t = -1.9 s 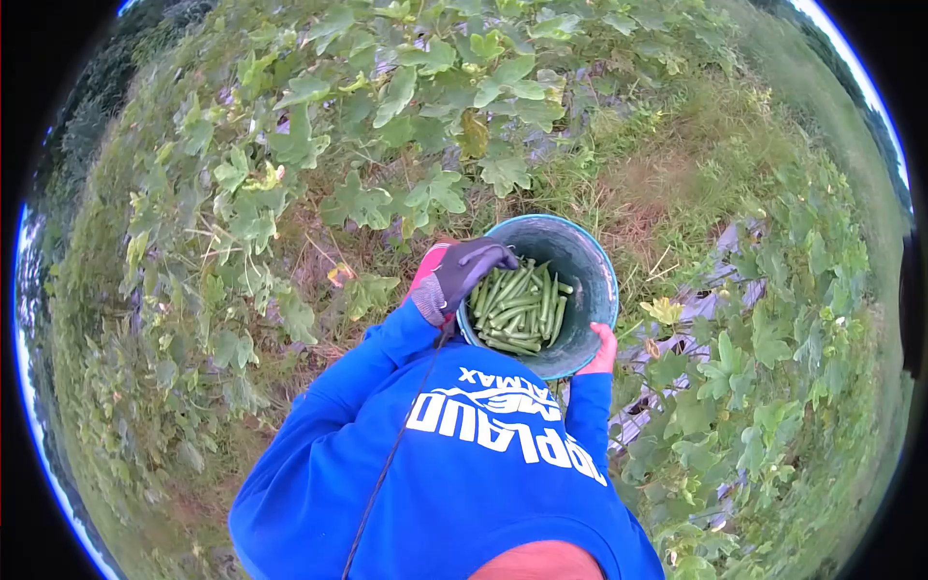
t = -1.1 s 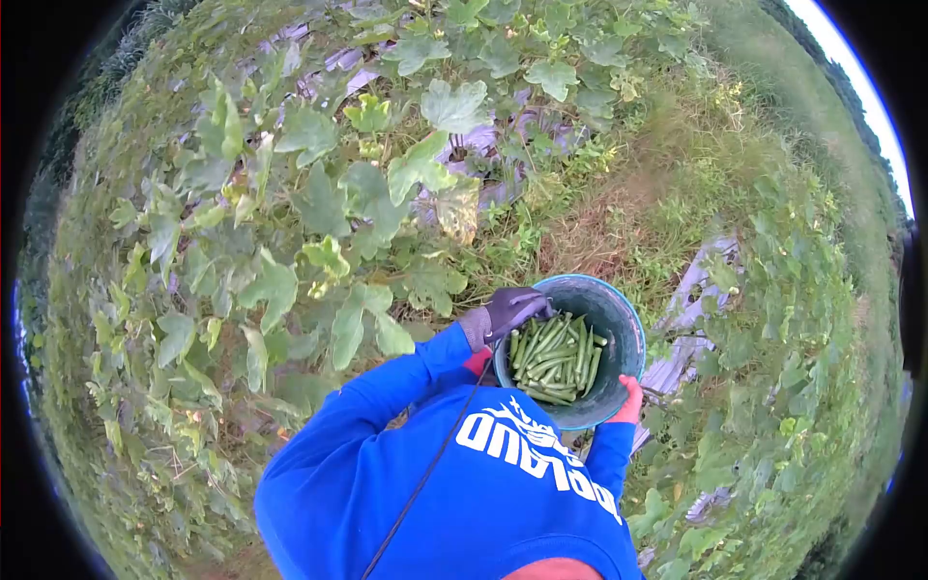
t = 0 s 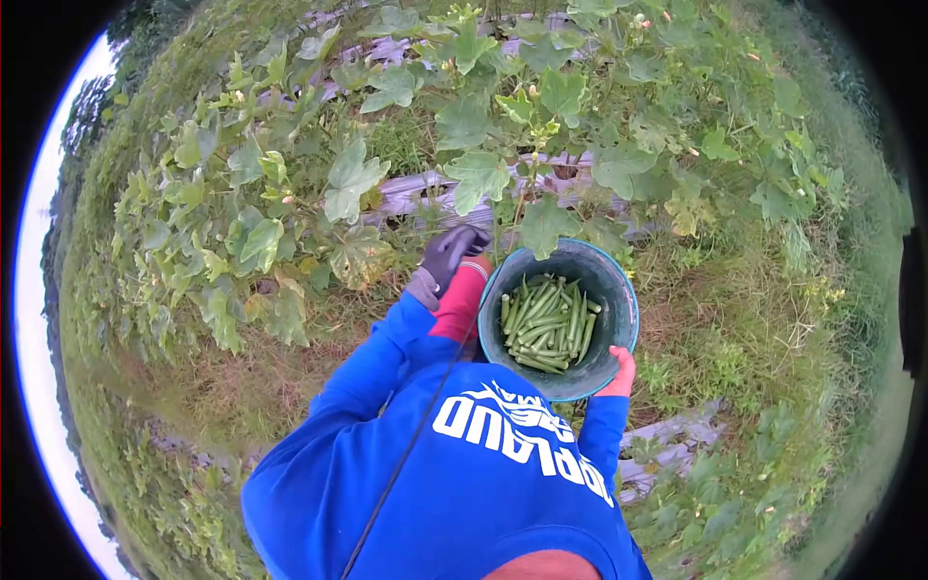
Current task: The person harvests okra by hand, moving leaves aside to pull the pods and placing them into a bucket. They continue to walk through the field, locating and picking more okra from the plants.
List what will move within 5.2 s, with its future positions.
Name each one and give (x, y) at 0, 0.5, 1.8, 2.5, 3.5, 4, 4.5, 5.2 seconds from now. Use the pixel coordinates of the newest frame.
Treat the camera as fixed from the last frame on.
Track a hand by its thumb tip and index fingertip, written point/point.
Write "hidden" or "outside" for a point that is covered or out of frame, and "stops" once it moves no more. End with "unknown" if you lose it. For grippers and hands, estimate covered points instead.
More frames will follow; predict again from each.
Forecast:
teal plastic bucket: (558, 319) (606, 299) (587, 285) (588, 289) (613, 288) (630, 303) (653, 337) (683, 306)
left hand: (469, 232)/(483, 241) (372, 131)/(386, 132) (445, 152)/(454, 161) (481, 55)/(483, 61) (492, 44)/(496, 37) (462, 104)/(469, 103) (533, 191)/(547, 208) (694, 37)/(681, 50)
right hand: (616, 351)/(612, 344) (654, 334)/(644, 325) (640, 315)/(627, 302) (646, 318)/(634, 308) (658, 336)/(652, 329) (669, 351)/(663, 342) (686, 381)/(683, 376) (718, 346)/(716, 340)

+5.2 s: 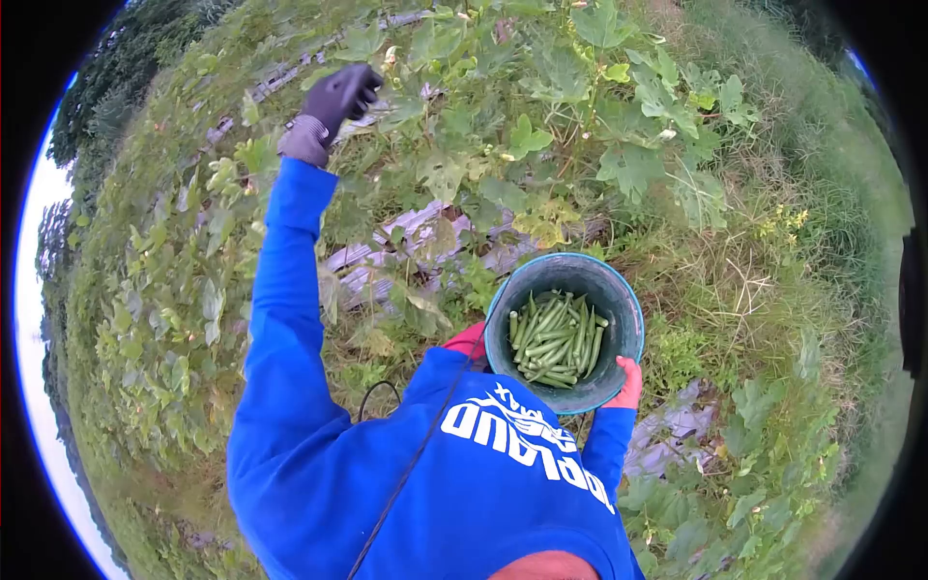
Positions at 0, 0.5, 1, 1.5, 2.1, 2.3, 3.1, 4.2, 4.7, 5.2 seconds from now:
teal plastic bucket: (564, 333) (618, 283) (617, 252) (658, 248) (649, 222) (651, 223) (664, 238) (650, 211) (665, 236) (688, 241)
green okra pod: hidden (423, 71) (442, 136) (487, 136) hidden hidden hidden hidden hidden hidden
left hand: (365, 69)/(376, 86) (413, 84)/(420, 95) (435, 154)/(443, 148) (485, 158)/(494, 171) (478, 3)/(485, 15) (438, 31)/(433, 40) (451, 52)/(447, 57) (668, 106)/(649, 106) outside/(565, 1) (547, 30)/(543, 41)
right hand: (623, 363)/(622, 356) (680, 315)/(671, 313) (681, 271)/(677, 269) (710, 263)/(704, 257) (700, 223)/(693, 221) (703, 228)/(698, 227) (717, 244)/(712, 246) (701, 224)/(697, 224) (715, 257)/(712, 258) (725, 276)/(725, 286)

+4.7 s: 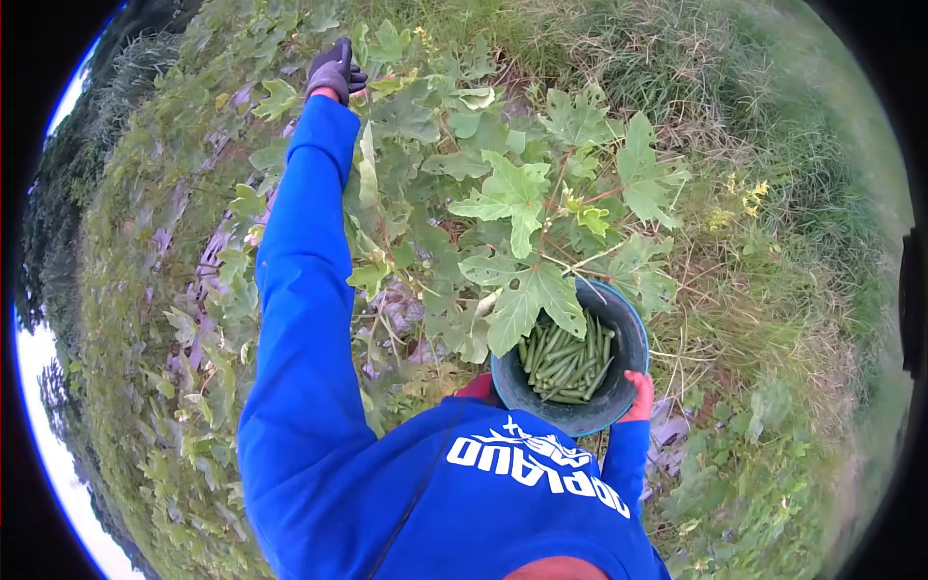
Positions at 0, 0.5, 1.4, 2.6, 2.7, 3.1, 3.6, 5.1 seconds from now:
teal plastic bucket: (570, 357) (596, 366) (660, 416) (705, 496) (703, 498) (690, 509) (674, 514) (611, 551)
left hand: (338, 38)/(353, 57) (357, 101)/(364, 112) (372, 159)/(389, 168) (775, 443)/(775, 434) (772, 443)/(768, 435) (780, 421)/(772, 427) (794, 447)/(787, 444) (697, 554)/(698, 557)
right hand: (633, 374)/(632, 365) (642, 398)/(650, 391) (679, 453)/(682, 442) (683, 540)/(673, 540) (680, 542)/(667, 542) (664, 549)/(649, 547) (632, 549)/(621, 547) (569, 579)/(563, 576)

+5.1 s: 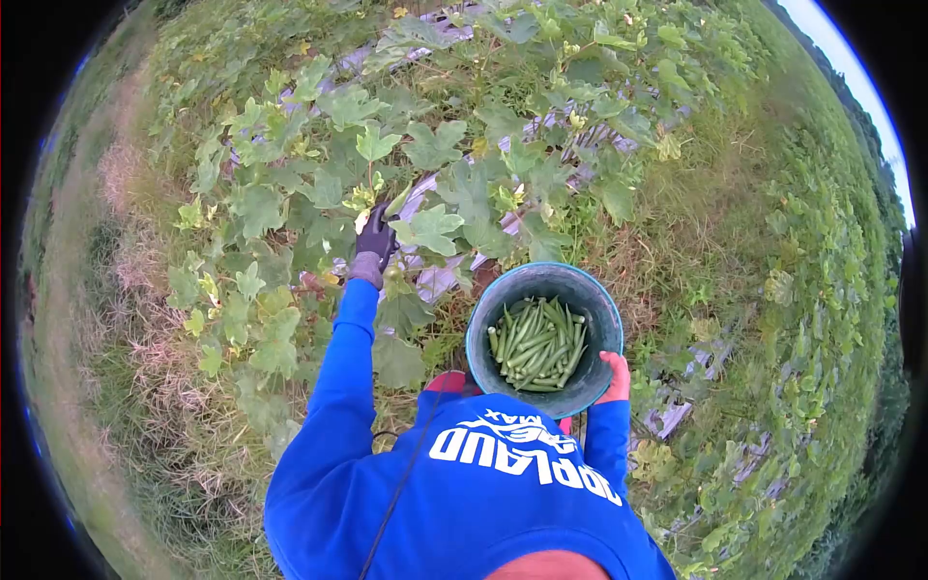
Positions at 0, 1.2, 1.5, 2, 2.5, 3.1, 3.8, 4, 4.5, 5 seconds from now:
teal plastic bucket: (545, 339) (572, 300) (573, 287) (592, 279) (594, 283) (597, 271) (599, 273) (600, 273) (611, 272) (611, 286)
green okra pod: (397, 202) (624, 271) hidden hidden hidden hidden hidden hidden hidden hidden
left hand: (391, 221)/(383, 205) (581, 271)/(556, 265) (458, 134)/(464, 144) outside (440, 60)/(439, 58) (463, 46)/(461, 44) (483, 60)/(481, 59) (487, 67)/(487, 66) (488, 86)/(488, 85) (491, 103)/(491, 102)
right hand: (609, 358)/(607, 349) (637, 294)/(625, 285) (633, 286)/(624, 282) (649, 297)/(640, 297) (651, 311)/(646, 311) (647, 300)/(646, 304) (645, 309)/(640, 314) (642, 313)/(643, 316) (650, 319)/(645, 319) (638, 340)/(634, 338)

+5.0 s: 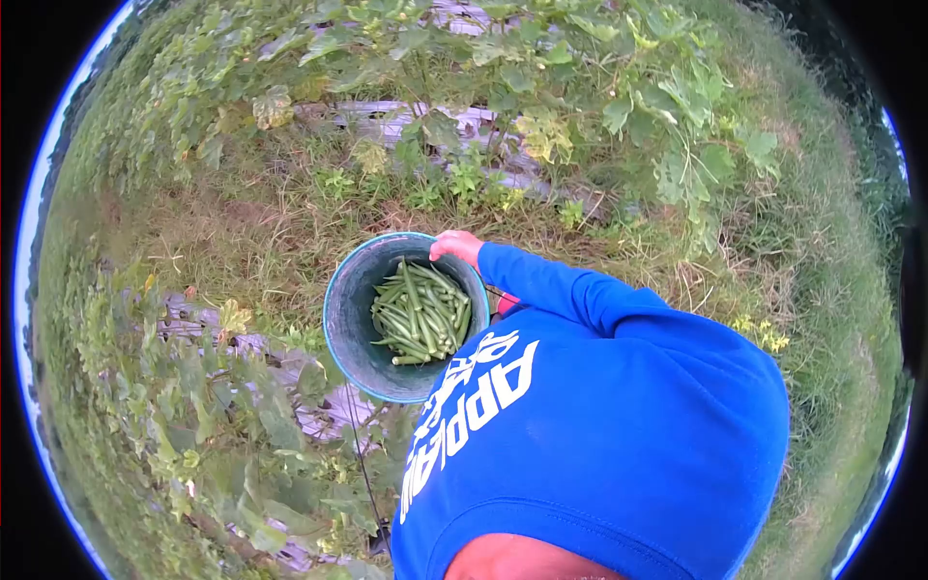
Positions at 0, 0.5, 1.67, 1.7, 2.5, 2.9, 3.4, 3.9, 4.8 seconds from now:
teal plastic bucket: (406, 318) (407, 314) (434, 344) (437, 347) (326, 307) (241, 357) (205, 314) (193, 231) (246, 217)
green okra pod: hidden hidden (409, 537) (412, 491) hidden hidden hidden hidden hidden
left hand: (336, 498)/(333, 497) (362, 507)/(360, 507) (453, 524)/(436, 500) (457, 504)/(440, 485) (302, 384)/(302, 371) (240, 398)/(241, 384) (203, 365)/(209, 348) (180, 284)/(190, 275) (169, 445)/(174, 458)
right hand: (431, 257)/(428, 258) (432, 252)/(429, 247) (436, 254)/(418, 252) (437, 258)/(418, 255) (353, 207)/(350, 197) unknown

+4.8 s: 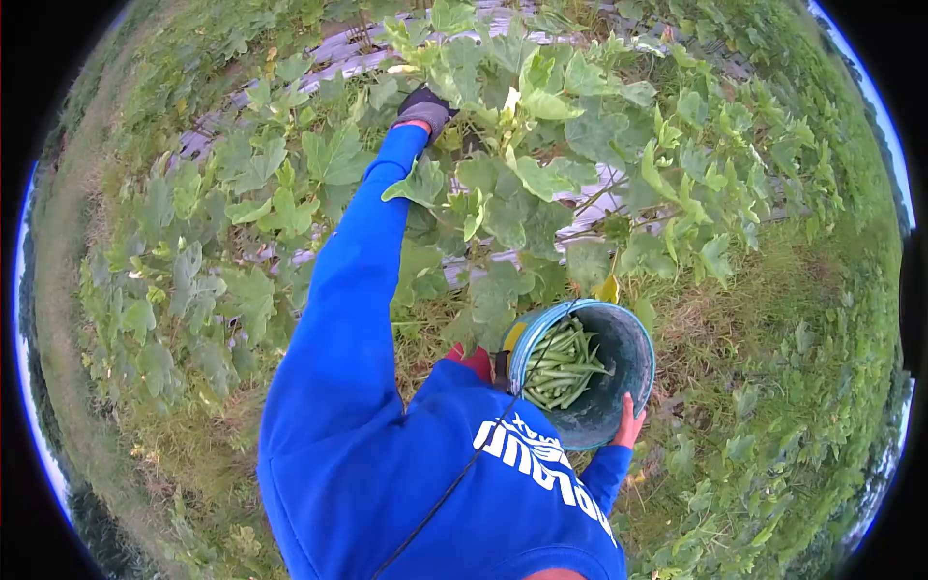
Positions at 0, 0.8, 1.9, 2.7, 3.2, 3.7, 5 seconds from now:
teal plastic bucket: (580, 374) (585, 351) (599, 350) (595, 350) (601, 361) (604, 372) (623, 328)
green okra pod: hidden hidden hidden hidden (398, 281) (661, 393) hidden
left hand: (454, 104)/(440, 89) (481, 103)/(480, 105) (430, 229)/(425, 225) (414, 281)/(404, 276) (403, 269)/(418, 265) (631, 407)/(623, 396) (478, 72)/(457, 84)
right hand: (629, 394)/(632, 396) (624, 369)/(631, 366) (654, 360)/(636, 351) (651, 364)/(637, 356) (656, 384)/(648, 378) (666, 382)/(660, 372) (680, 359)/(669, 353)

